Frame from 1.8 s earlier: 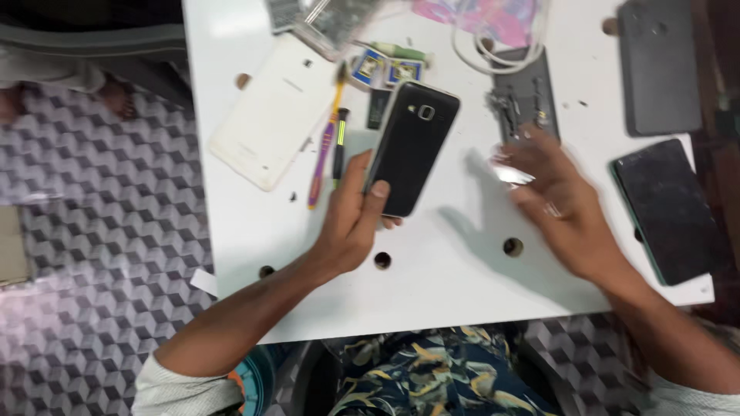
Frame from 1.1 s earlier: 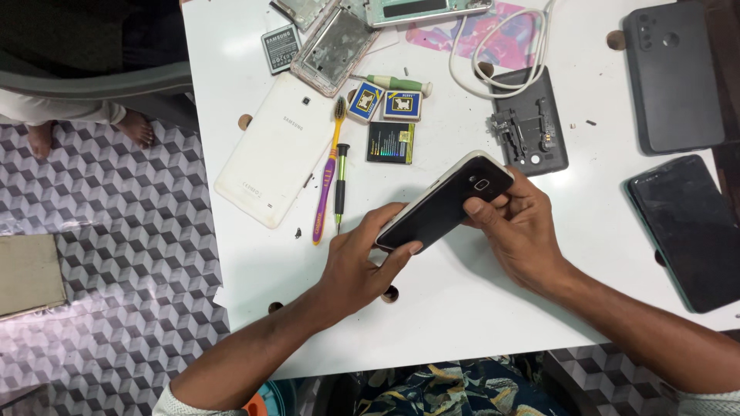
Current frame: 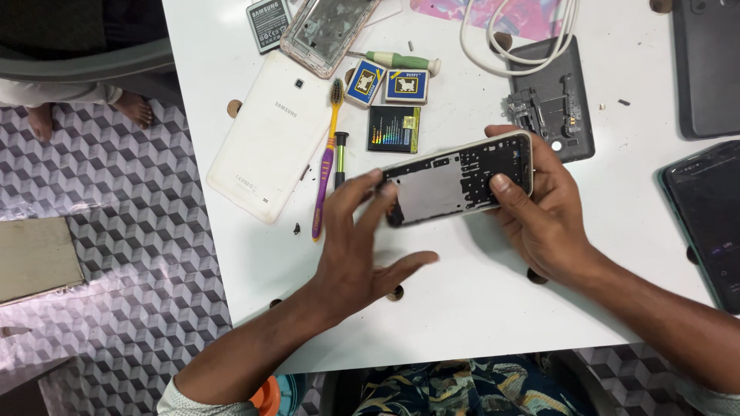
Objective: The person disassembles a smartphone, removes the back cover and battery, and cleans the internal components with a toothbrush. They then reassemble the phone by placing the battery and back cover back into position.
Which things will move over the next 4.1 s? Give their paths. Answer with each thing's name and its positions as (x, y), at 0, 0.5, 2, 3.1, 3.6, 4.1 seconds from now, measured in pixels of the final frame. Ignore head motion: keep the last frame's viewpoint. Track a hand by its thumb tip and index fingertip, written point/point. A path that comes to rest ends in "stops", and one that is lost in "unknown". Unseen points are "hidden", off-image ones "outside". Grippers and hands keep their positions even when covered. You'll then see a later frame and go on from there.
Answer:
black smartphone with no screen: (456, 180) (458, 199) (437, 198) (470, 195) (469, 215) (464, 219)
left hand: (420, 245)/(392, 192) (416, 231)/(416, 209) (416, 253)/(419, 228) (438, 300)/(451, 297) (412, 291)/(423, 291) (404, 285)/(410, 285)
right hand: (499, 182)/(490, 140) (482, 191)/(480, 158) (476, 217)/(473, 130) (490, 172)/(481, 152) (464, 194)/(474, 145) (457, 212)/(468, 159)

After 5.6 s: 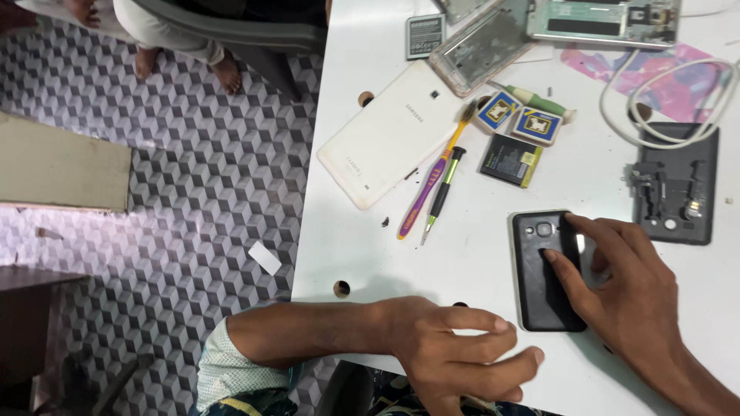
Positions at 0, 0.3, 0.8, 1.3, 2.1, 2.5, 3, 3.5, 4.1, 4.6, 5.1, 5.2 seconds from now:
white Samsung tablet cover: (391, 134) (391, 134) (391, 134) (394, 134) (386, 148) (379, 150) stops
grey metal plate with Nokia battery: (462, 7) (462, 7) (462, 7) (462, 7) (462, 7) (462, 7) outside outside (510, 34) outside outside outside
left hand: (522, 377)/(526, 408) (522, 380)/(520, 387) (404, 172)/(376, 105) (398, 196)/(372, 136) (402, 176)/(378, 134) (437, 19)/outside outside outside (480, 65)/(500, 52) outside (467, 83)/(469, 42) (463, 155)/(460, 125)
right hand: (554, 262)/(573, 218) (553, 260)/(571, 218) (558, 262)/(580, 226) (560, 262)/(585, 225) (559, 263)/(584, 224) (556, 265)/(581, 227) (553, 263)/(577, 228) (556, 267)/(579, 232) (553, 266)/(579, 229) (554, 267)/(578, 230) (537, 282)/(586, 219) (516, 306)/(596, 216)

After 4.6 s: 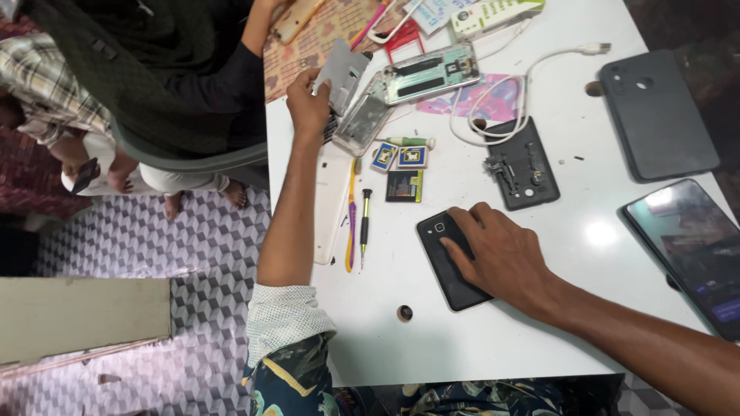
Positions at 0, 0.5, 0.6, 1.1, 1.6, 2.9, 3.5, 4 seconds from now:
black smartphone with no screen: (454, 259) (454, 259) (454, 259) (450, 239) (465, 225) (458, 235) (468, 249) (465, 250)
left hand: (326, 79)/(320, 65) (352, 142)/(343, 119) (356, 185)/(347, 167) (336, 205)/(333, 198) (347, 210)/(346, 203) (436, 290)/(432, 228) (439, 298)/(445, 235) (439, 289)/(447, 235)
right hand: (448, 244)/(455, 213) (440, 259)/(459, 205) (432, 282)/(463, 201) (453, 274)/(464, 207) (467, 239)/(467, 207) (477, 241)/(471, 229) (497, 237)/(474, 240) (483, 237)/(468, 239)

